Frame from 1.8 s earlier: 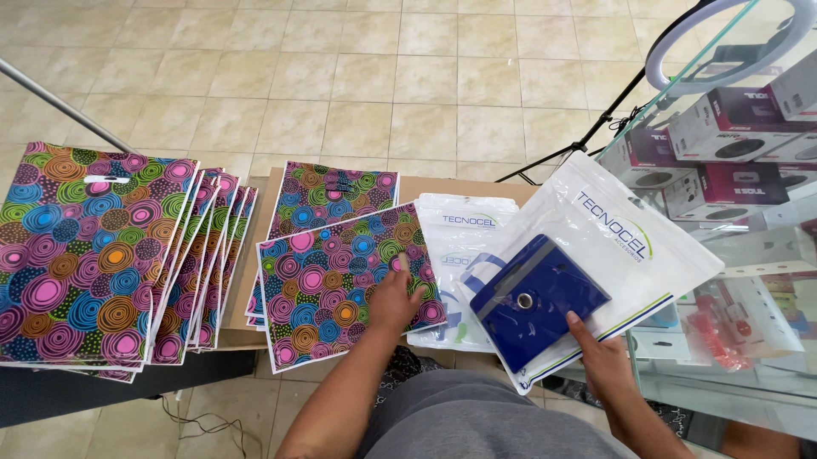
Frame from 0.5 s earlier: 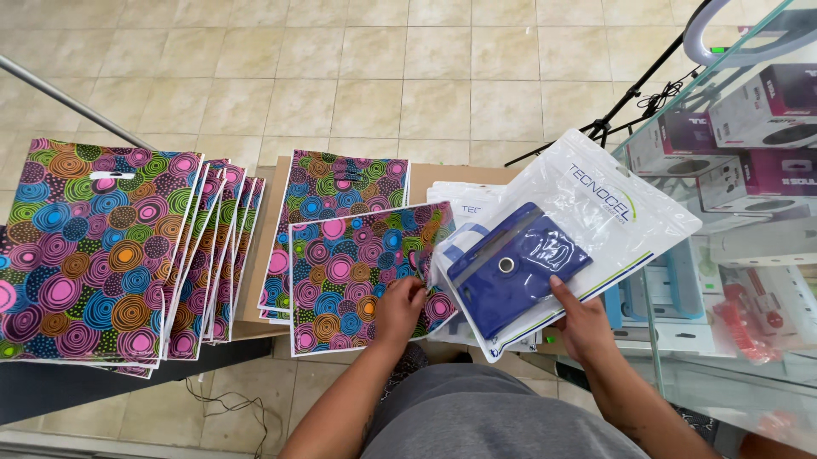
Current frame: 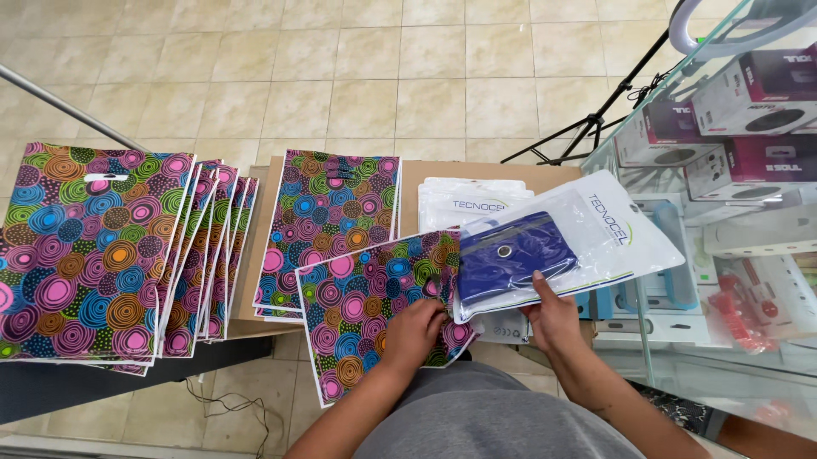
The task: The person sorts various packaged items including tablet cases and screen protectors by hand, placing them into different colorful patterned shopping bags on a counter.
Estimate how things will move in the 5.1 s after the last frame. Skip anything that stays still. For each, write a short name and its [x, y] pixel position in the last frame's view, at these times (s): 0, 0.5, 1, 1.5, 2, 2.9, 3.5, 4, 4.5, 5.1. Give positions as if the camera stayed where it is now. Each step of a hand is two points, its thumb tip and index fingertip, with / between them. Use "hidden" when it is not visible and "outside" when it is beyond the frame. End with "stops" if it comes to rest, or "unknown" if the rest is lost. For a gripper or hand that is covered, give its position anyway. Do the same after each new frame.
colorful circle-patterned shopping bag: [380, 312] [388, 309] [407, 299] [406, 301] [381, 315] [284, 319] [267, 324] [285, 331] [341, 351] [374, 360]
Tecnocel pouch with dark blue tablet case: [562, 245] [565, 249] [568, 258] [559, 256] [534, 259] [363, 232] hidden hidden hidden hidden
left hand: [443, 312]/[443, 306] [444, 299]/[444, 297] [460, 307]/[460, 305] [473, 312]/[468, 310] [444, 290]/[458, 277] [247, 259]/[256, 242] [192, 274]/[203, 273] [217, 285]/[206, 271] [261, 292]/[259, 279] [275, 288]/[274, 283]
right hand: [537, 282]/[536, 277] [534, 290]/[540, 280] [531, 311]/[536, 303] [525, 296]/[533, 282] [512, 308]/[500, 287] [385, 350]/[392, 345] [398, 356]/[388, 349] [411, 397]/[417, 385] [503, 425]/[489, 414] [524, 441]/[528, 429]

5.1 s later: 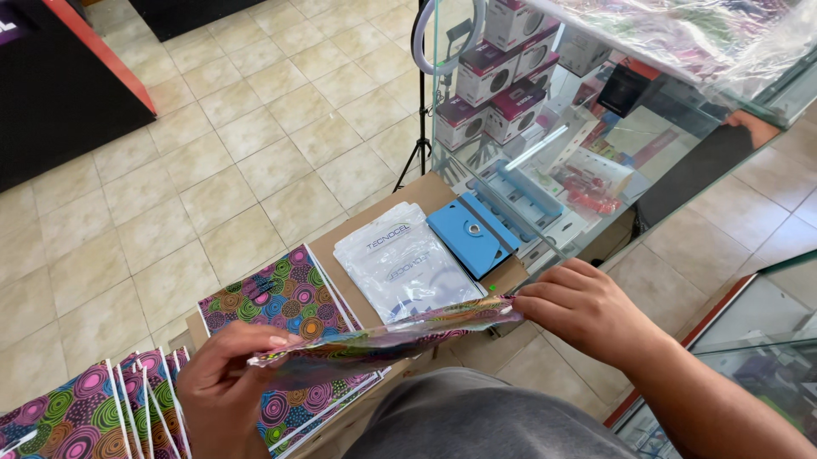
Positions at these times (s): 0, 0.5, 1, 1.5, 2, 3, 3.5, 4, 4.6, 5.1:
colorful circle-patterned shopping bag: [389, 342] [384, 349] [347, 363] [350, 417] [359, 425] [365, 423] [383, 422] [354, 387] outside [83, 444]
left hand: [281, 348]/[279, 341] [281, 362]/[277, 355] [250, 405]/[242, 393] outside/[261, 453] outside outside outside outside outside outside
right hand: [517, 317]/[513, 306] [517, 319]/[514, 316] [480, 304]/[479, 296] [452, 336]/[447, 315] [448, 364]/[438, 354] [460, 353]/[448, 325] [468, 309]/[460, 308] [471, 284]/[433, 265] [327, 410]/[334, 407] [174, 417]/[183, 421]

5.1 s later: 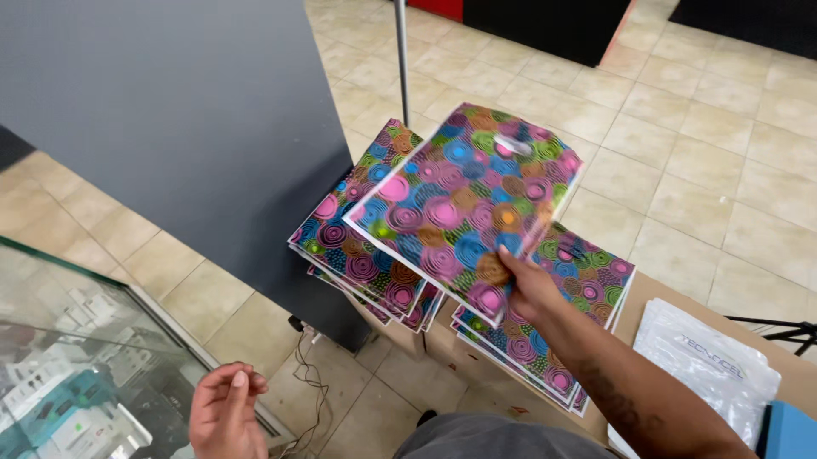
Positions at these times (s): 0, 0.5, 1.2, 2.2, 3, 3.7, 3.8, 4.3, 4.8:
colorful circle-patterned shopping bag: [466, 207] [391, 196] stops
white Tecnocel zip pouch: [696, 389] [696, 389] [687, 404] [667, 407] [674, 425] [675, 451] [687, 450] [716, 449] outside
light blue tablet case: [794, 433] [794, 433] [794, 433] [794, 433] [794, 433] [794, 433] [794, 433] [794, 433] outside
left hand: [242, 373]/[238, 367] [282, 342]/[285, 337] [528, 369]/[531, 375] [626, 339]/[620, 321] [583, 395]/[585, 387] [612, 440]/[614, 411] [629, 446]/[661, 438] [605, 428]/[621, 432] outside/[619, 452]
right hand: [499, 251]/[493, 257] [451, 280]/[446, 277] outside/[638, 437] outside/[650, 455] outside/[759, 458] outside/[623, 439] outside/[630, 427] outside outside

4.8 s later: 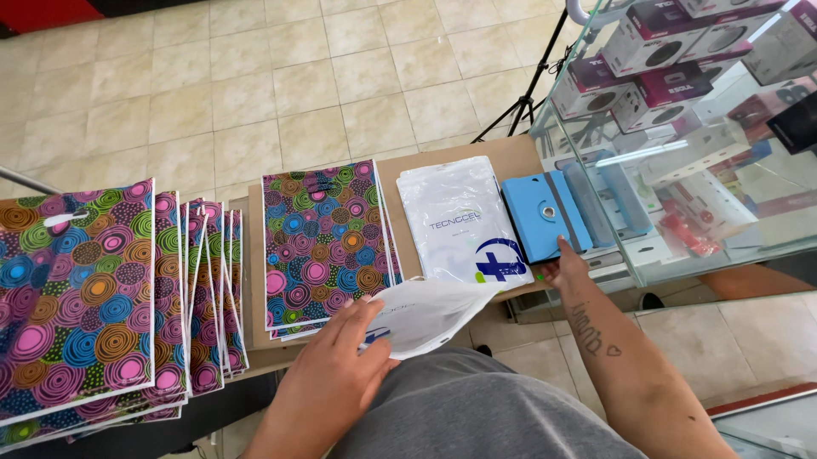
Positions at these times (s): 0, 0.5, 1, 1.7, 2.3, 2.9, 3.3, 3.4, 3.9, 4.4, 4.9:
white Tecnocel zip pouch: [424, 316] [416, 314] [403, 308] [409, 320] [390, 298] [382, 286] [383, 287] [383, 288] [383, 290] [381, 295] [379, 295]
light blue tablet case: [546, 215] [547, 221] [546, 196] [438, 304] [376, 319] [378, 294] [376, 295] stops
left hand: [392, 363]/[374, 357] [384, 367]/[360, 357] [374, 357]/[353, 351] [378, 375]/[364, 376] [339, 344]/[327, 347] [312, 300]/[313, 281] [312, 298]/[291, 270] [311, 297]/[292, 270] [317, 299]/[303, 283] [331, 298]/[326, 286] [348, 294]/[338, 295]
right hand: [560, 234]/[561, 252] [564, 249]/[559, 256] [583, 232]/[581, 220] [495, 267]/[465, 250] [465, 270]/[460, 260] [464, 264]/[456, 256] [465, 260]/[461, 254] [462, 262]/[458, 255] [450, 270]/[449, 265] [437, 277]/[437, 274] [419, 279]/[422, 281]

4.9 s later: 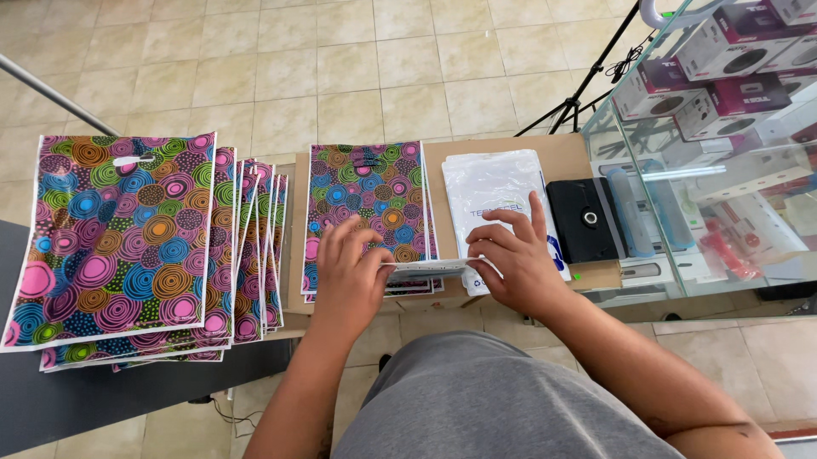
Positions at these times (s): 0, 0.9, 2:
white Tecnocel zip pouch: [428, 268] [433, 271] [451, 290]
light blue tablet case: [421, 274] hidden [435, 298]
left hand: [398, 263]/[388, 263] [422, 260]/[417, 265] [397, 289]/[393, 289]
right hand: [469, 258]/[471, 260] [450, 261]/[452, 259] [510, 271]/[533, 269]

